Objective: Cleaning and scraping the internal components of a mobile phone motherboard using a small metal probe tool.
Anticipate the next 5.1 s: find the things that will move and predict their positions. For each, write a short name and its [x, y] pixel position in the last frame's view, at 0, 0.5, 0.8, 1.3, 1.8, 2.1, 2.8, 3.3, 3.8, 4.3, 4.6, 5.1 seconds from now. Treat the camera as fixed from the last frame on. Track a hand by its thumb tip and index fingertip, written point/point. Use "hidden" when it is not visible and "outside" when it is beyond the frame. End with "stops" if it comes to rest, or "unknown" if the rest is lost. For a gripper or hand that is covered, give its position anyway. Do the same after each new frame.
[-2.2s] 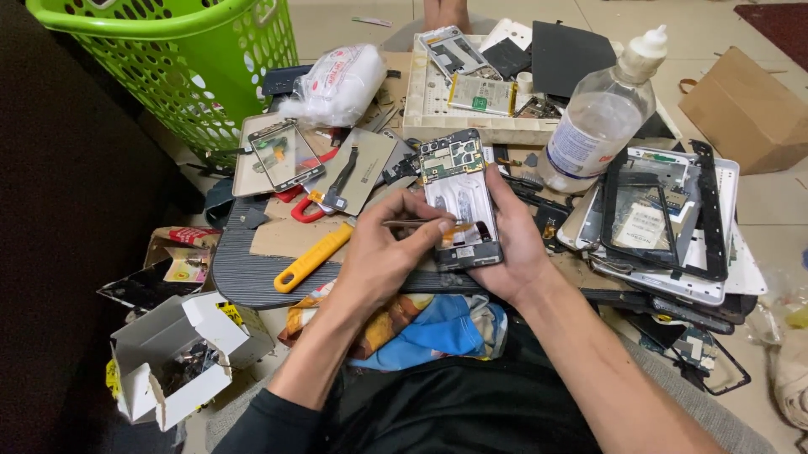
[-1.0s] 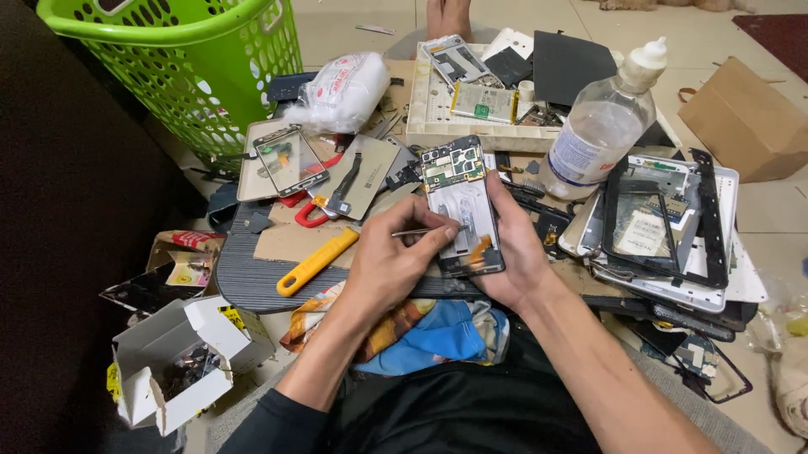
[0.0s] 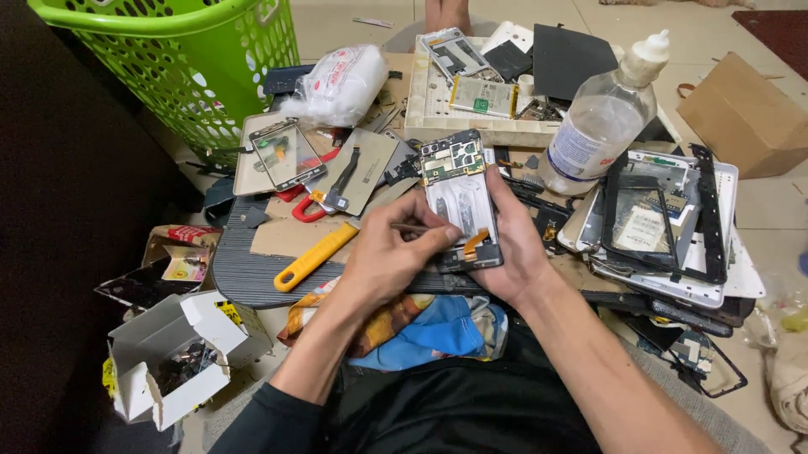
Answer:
thin metal probe tool: [424, 228] [425, 228] [420, 221] [422, 225] [423, 227] [430, 230] [442, 226] [441, 238] [455, 240] [446, 222] [448, 215] [449, 230]
left hand: [452, 236]/[444, 230] [458, 230]/[449, 224] [445, 231]/[435, 227] [454, 232]/[443, 220] [459, 233]/[447, 225] [460, 236]/[452, 229] [470, 233]/[463, 214] [475, 233]/[457, 225] [486, 231]/[472, 234] [475, 213]/[465, 215] [473, 208]/[466, 210] [476, 222]/[470, 223]
right hand: [501, 154]/[445, 169] [499, 151]/[445, 173] [494, 156]/[442, 170] [500, 153]/[443, 165] [501, 157]/[442, 172] [502, 156]/[448, 169] [501, 165]/[451, 174] [503, 161]/[453, 172] [507, 155]/[449, 170] [506, 162]/[454, 184] [508, 162]/[459, 183] [505, 163]/[453, 175]

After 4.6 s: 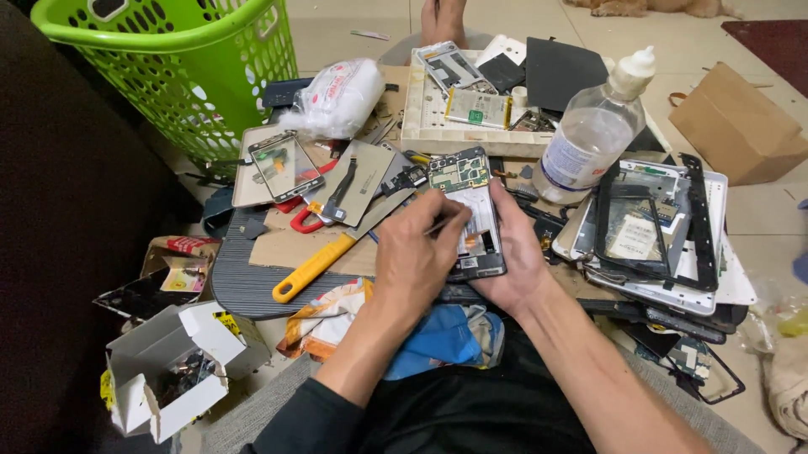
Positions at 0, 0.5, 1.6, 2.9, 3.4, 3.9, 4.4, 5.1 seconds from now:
opened phone with exposed motherboard: [465, 211] [467, 212] [467, 210] [464, 204] [463, 205] [462, 209] [461, 212] [451, 220]
thin metal probe tool: [444, 223] [445, 238] [450, 232] [444, 236] [437, 230] [431, 231] [441, 244] [430, 229]
left hand: [469, 216]/[461, 218] [472, 230]/[465, 231] [476, 228]/[470, 226] [468, 232]/[474, 223] [460, 228]/[461, 222] [455, 225]/[459, 218] [464, 245]/[470, 237] [450, 230]/[456, 223]
right hand: [502, 171]/[454, 192] [499, 171]/[448, 184] [501, 171]/[451, 181] [503, 164]/[449, 174] [502, 165]/[446, 174] [502, 161]/[445, 177] [490, 162]/[436, 171] [474, 177]/[438, 198]

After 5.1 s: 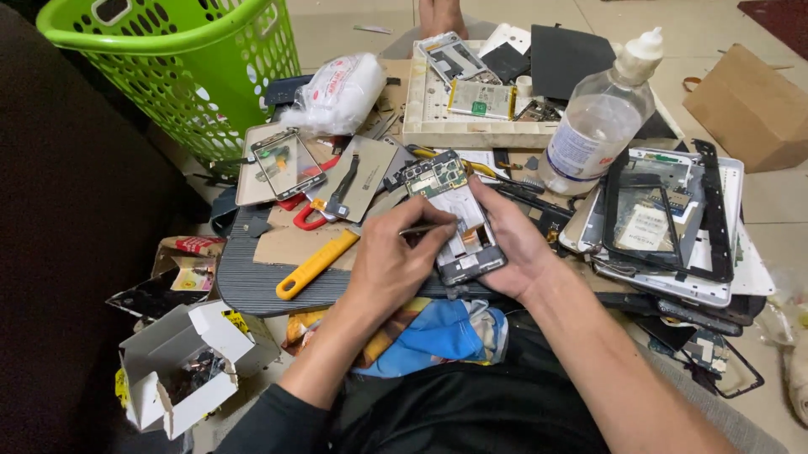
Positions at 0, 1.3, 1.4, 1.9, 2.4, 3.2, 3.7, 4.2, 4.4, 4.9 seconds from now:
left hand: [450, 227]/[455, 220] [443, 227]/[449, 221] [445, 226]/[450, 219] [453, 240]/[457, 231] [453, 244]/[460, 234] [445, 229]/[450, 222] [444, 228]/[447, 220] [445, 231]/[452, 221] [452, 245]/[458, 235] [453, 246]/[458, 234]
right hand: [474, 172]/[438, 194] [473, 176]/[440, 204] [471, 173]/[436, 202] [475, 176]/[440, 204] [481, 168]/[450, 210] [471, 177]/[439, 198] [468, 171]/[435, 201] [468, 173]/[436, 198] [471, 181]/[441, 202] [472, 178]/[440, 205]

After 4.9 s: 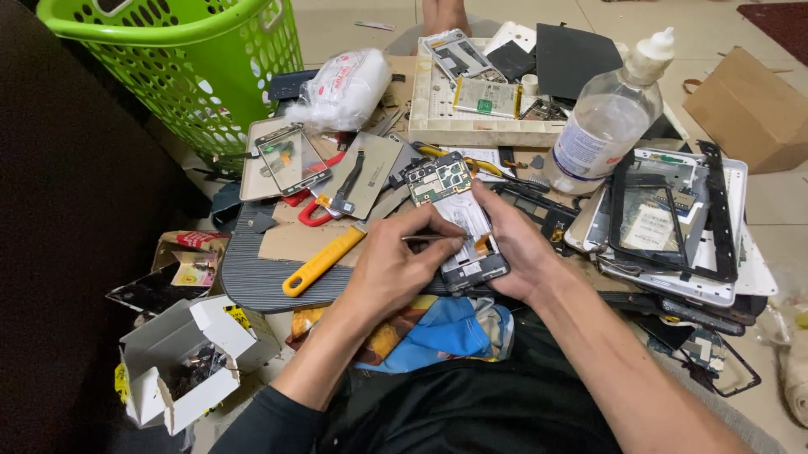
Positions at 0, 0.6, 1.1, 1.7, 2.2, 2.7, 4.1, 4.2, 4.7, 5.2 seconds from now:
opened phone with exposed motherboard: [456, 221] [450, 220] [453, 222] [452, 220] [452, 222] [466, 212] [462, 199] [463, 200] [458, 202] [456, 204]
thin metal probe tool: [433, 237] [423, 228] [425, 231] [426, 235] [417, 229] [385, 210] [411, 214] [412, 214] [408, 219] [433, 240]
left hand: [456, 246]/[461, 234] [445, 230]/[452, 221] [448, 236]/[454, 227] [448, 245]/[452, 233] [435, 229]/[442, 221] [413, 206]/[411, 201] [447, 218]/[433, 214] [450, 222]/[432, 215] [434, 221]/[430, 201] [457, 241]/[457, 223]
right hand: [475, 177]/[443, 204] [469, 175]/[438, 204] [468, 176]/[439, 203] [464, 175]/[436, 196] [465, 176]/[436, 199] [481, 161]/[444, 174] [500, 160]/[449, 173] [500, 162]/[449, 175] [496, 169]/[450, 180] [489, 159]/[436, 182]

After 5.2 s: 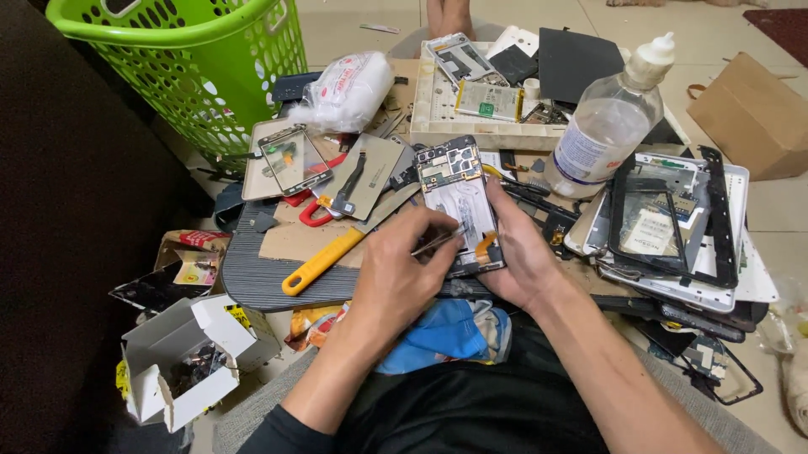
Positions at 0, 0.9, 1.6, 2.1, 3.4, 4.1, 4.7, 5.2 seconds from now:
opened phone with exposed motherboard: [460, 206] [454, 206] [454, 207] [456, 209] [447, 227] stops
thin metal probe tool: [437, 241] [435, 236] [431, 227] [441, 226] [410, 218] stops
left hand: [461, 242]/[461, 225] [463, 246]/[461, 231] [456, 240]/[455, 225] [459, 238]/[463, 228] [441, 225]/[428, 209] stops
right hand: [493, 160]/[440, 183] [493, 160]/[435, 184] [485, 165]/[439, 196] [491, 176]/[445, 194] [465, 206]/[461, 213] [508, 199]/[516, 196] [505, 192]/[505, 190] [462, 216]/[465, 204]

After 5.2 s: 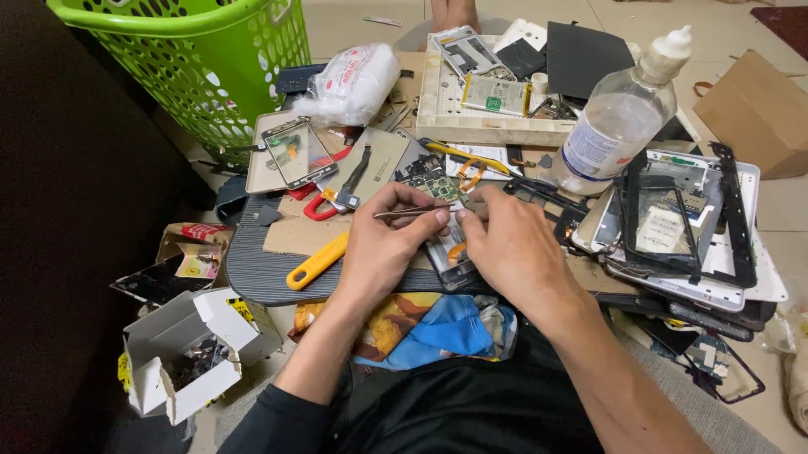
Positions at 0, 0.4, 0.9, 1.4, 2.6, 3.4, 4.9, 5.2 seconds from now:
opened phone with exposed motherboard: [451, 223] [441, 232] [470, 196] [456, 195] [447, 204] [449, 206] [455, 202] [454, 202]
thin metal probe tool: [412, 212] [411, 210] [407, 210] [423, 221] [420, 225] [421, 231] stops
left hand: [447, 217]/[432, 205] [446, 216]/[432, 202] [445, 214]/[430, 203] [452, 227]/[442, 214] [445, 226]/[440, 223] [450, 235]/[442, 229] [454, 236]/[445, 225] [456, 236]/[446, 222]
right hand: [469, 211]/[472, 200] [448, 252]/[472, 212] [479, 198]/[472, 161] [492, 176]/[458, 185] [486, 172]/[447, 187] [489, 175]/[448, 192] [490, 171]/[451, 188] [491, 168]/[451, 187]

